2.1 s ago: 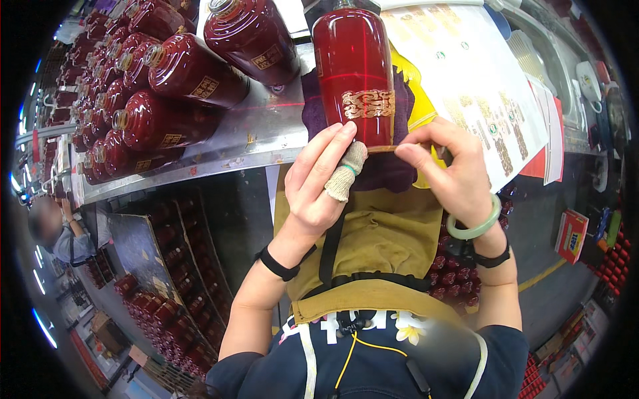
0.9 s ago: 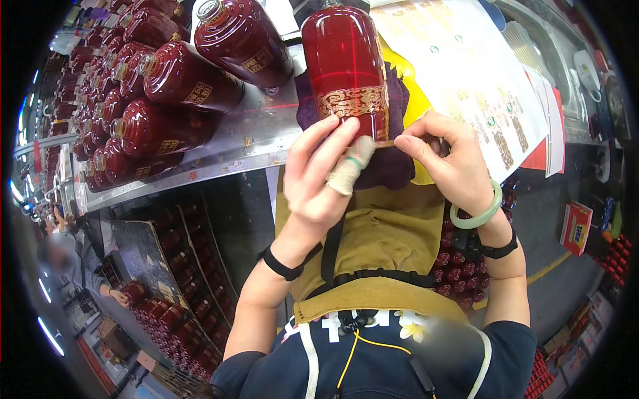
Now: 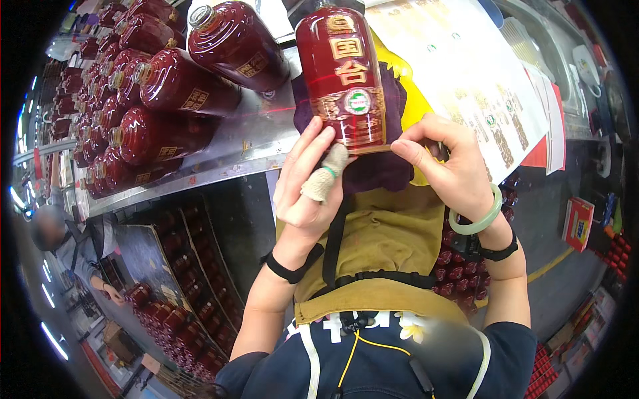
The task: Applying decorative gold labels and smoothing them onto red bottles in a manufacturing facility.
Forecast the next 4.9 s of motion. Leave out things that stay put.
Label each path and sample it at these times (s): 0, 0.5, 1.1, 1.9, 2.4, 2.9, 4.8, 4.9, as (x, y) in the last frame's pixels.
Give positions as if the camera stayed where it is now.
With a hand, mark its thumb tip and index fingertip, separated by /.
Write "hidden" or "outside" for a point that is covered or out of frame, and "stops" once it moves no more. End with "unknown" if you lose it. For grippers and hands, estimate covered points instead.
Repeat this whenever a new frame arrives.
dark green squeegee card: (437, 151) (435, 148) (432, 146) (429, 145) (430, 146) (430, 146) (417, 142) (419, 140)
thin gold strip decal: (369, 150) (383, 145) (379, 146) (376, 145) (373, 148) (365, 149) stops
left hand: (342, 147)/(336, 138) (361, 155)/(369, 146) (350, 150)/(362, 145) (350, 149)/(362, 140) (344, 153)/(350, 139) (333, 149)/(328, 132) (335, 154)/(329, 136) (339, 156)/(335, 137)
right hand: (398, 148)/(407, 147) (398, 146)/(405, 143) (395, 144)/(402, 142) (390, 144)/(399, 142) (390, 145)/(398, 142) (390, 145)/(399, 142) (377, 141)/(379, 140) (382, 134)/(382, 138)

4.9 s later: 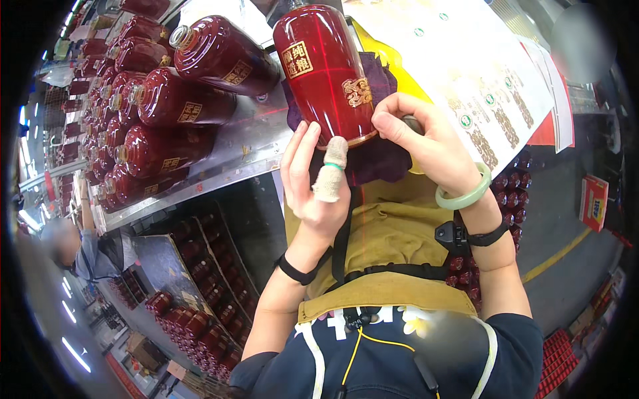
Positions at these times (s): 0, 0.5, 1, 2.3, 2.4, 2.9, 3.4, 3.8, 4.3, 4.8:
red bottle with gold decals: (324, 74) (326, 70) (325, 69) (324, 70) (326, 69) (330, 70) (343, 99) (550, 216) (470, 206) (445, 179)
dark green squeegee card: (412, 125) (411, 136) (385, 154) (383, 159) (398, 152) (393, 157) (519, 130) hidden hidden hidden
thin gold strip decal: (359, 141) (364, 133) (343, 139) (341, 137) (346, 134) (349, 136) (354, 180) hidden hidden hidden
left hand: (334, 148)/(326, 130) (349, 155)/(339, 122) (330, 143)/(313, 105) (320, 140)/(298, 108) (318, 138)/(298, 107) (312, 136)/(285, 91) (332, 80)/(343, 72) (506, 260)/(535, 172) (437, 183)/(463, 148) (373, 182)/(393, 165)
right hand: (372, 122)/(374, 127) (412, 115)/(407, 103) (379, 129)/(382, 124) (381, 129)/(386, 125) (397, 119)/(402, 117) (391, 121)/(396, 119) (511, 62)/(478, 47) (589, 243)/(597, 222) (468, 212)/(469, 212) (440, 182)/(442, 182)

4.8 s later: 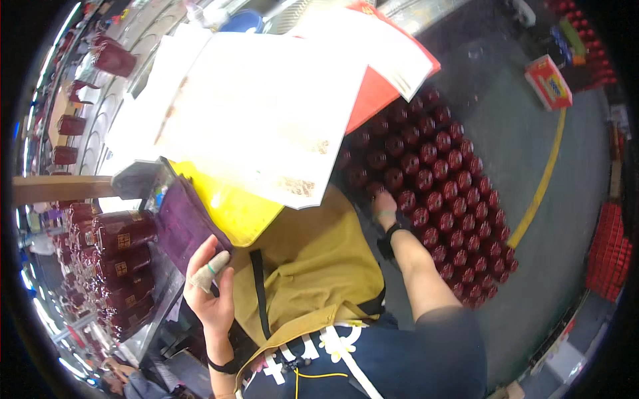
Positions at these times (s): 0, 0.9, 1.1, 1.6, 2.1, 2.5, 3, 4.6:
sheet of gold strip decals: (292, 15) (321, 13) (320, 15) (328, 24) (342, 21) (339, 19) outside (442, 15)
left hand: (223, 271)/(221, 254) (214, 271)/(203, 256) (220, 276)/(211, 263) (212, 276)/(202, 260) (210, 273)/(206, 259) (227, 283)/(222, 271) (222, 271)/(216, 257) (191, 306)/(164, 298)
right hand: (372, 197)/(374, 195) (379, 3)/(385, 7) (371, 8)/(380, 14) (379, 32)/(379, 29) (387, 13)/(393, 19) outside/(382, 2) outside (473, 28)/(484, 44)

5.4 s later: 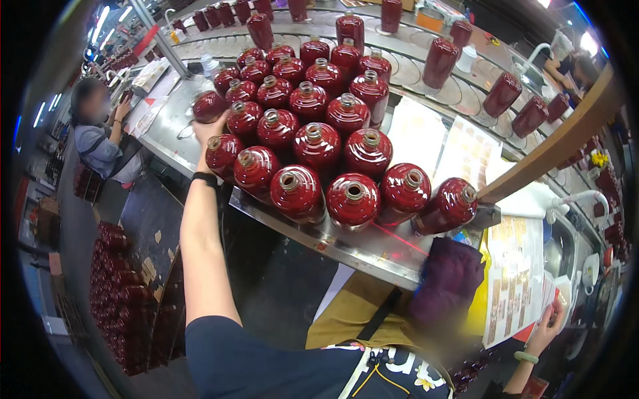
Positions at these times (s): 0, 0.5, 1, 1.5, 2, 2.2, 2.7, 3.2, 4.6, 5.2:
red bottle with gold decals: (209, 106) (211, 265) (485, 289) (476, 264) (497, 275) (494, 274) (487, 270) (487, 275) (482, 270) (482, 270)
thin gold strip decal: hidden hidden hidden hidden hidden hidden (547, 289) (459, 307) (453, 299) (453, 299)
left hand: (220, 112)/(200, 113) (177, 307)/(151, 200) (476, 268)/(464, 257) (451, 252)/(441, 223) (437, 301)/(451, 254) (439, 299)/(450, 253) (443, 291)/(450, 256) (436, 301)/(449, 262) (449, 293)/(442, 259) (446, 294)/(441, 259)
right hand: (551, 308)/(555, 300) (465, 298)/(484, 273) (437, 322)/(493, 273) (462, 301)/(483, 268) (544, 283)/(550, 279) (550, 279)/(551, 280) (546, 298)/(543, 298) (463, 312)/(463, 308) (461, 303)/(464, 304) (461, 302)/(463, 304)

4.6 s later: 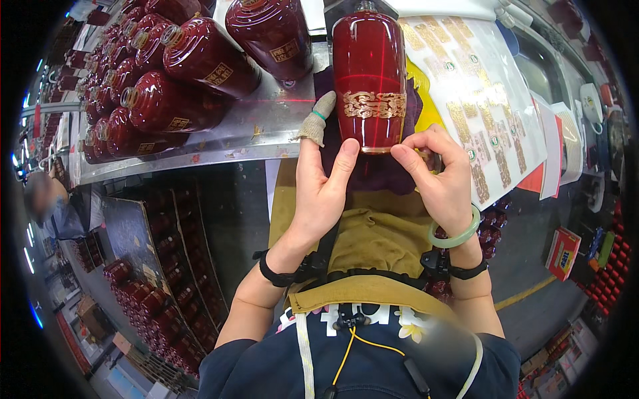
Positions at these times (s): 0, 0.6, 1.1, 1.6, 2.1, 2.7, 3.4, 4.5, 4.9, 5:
dark green squeegee card: (433, 160) (432, 159) (433, 160) (431, 161) (444, 156) (443, 155) (451, 155) (447, 154) (441, 156) (441, 155)
thin gold strip decal: (375, 150) (378, 150) (378, 150) (378, 150) (390, 150) (378, 150) (389, 150) (394, 148) (379, 151) (382, 150)
left hand: (360, 142)/(329, 98) (359, 144)/(327, 99) (361, 143)/(330, 99) (357, 156)/(362, 144) (362, 158)/(361, 144) (352, 147)/(347, 135) (360, 154)/(359, 144) (362, 149)/(370, 139) (350, 148)/(350, 138) (353, 149)/(354, 139)
right hand: (394, 151)/(405, 153) (394, 150)/(403, 152) (394, 150)/(403, 152) (391, 150)/(403, 153) (410, 152)/(415, 155) (407, 149)/(412, 150) (415, 150)/(421, 150) (409, 149)/(415, 147) (405, 153)/(411, 149) (405, 152)/(412, 149)

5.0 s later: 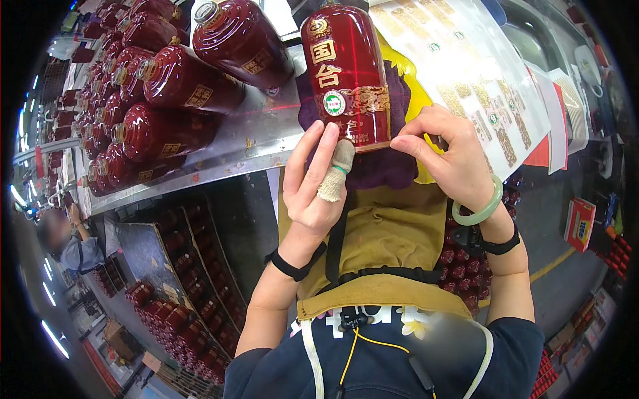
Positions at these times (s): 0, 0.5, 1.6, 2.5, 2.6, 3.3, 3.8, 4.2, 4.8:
dark green squeegee card: (435, 143) (435, 144) (438, 144) (438, 141) (437, 140) (435, 140) (431, 143) (427, 133) (417, 140)
left hand: (343, 149)/(341, 139) (342, 147)/(338, 136) (345, 152)/(348, 141) (353, 147)/(358, 134) (348, 145)/(348, 133) (346, 146)/(350, 134) (348, 152)/(345, 132) (341, 148)/(342, 139) (339, 150)/(332, 133)
right hand: (396, 145)/(404, 140) (392, 144)/(400, 140) (396, 145)/(403, 141) (397, 141)/(403, 137) (395, 140)/(402, 136) (392, 141)/(401, 136) (385, 145)/(398, 140) (387, 131)/(395, 126) (377, 135)/(384, 136)

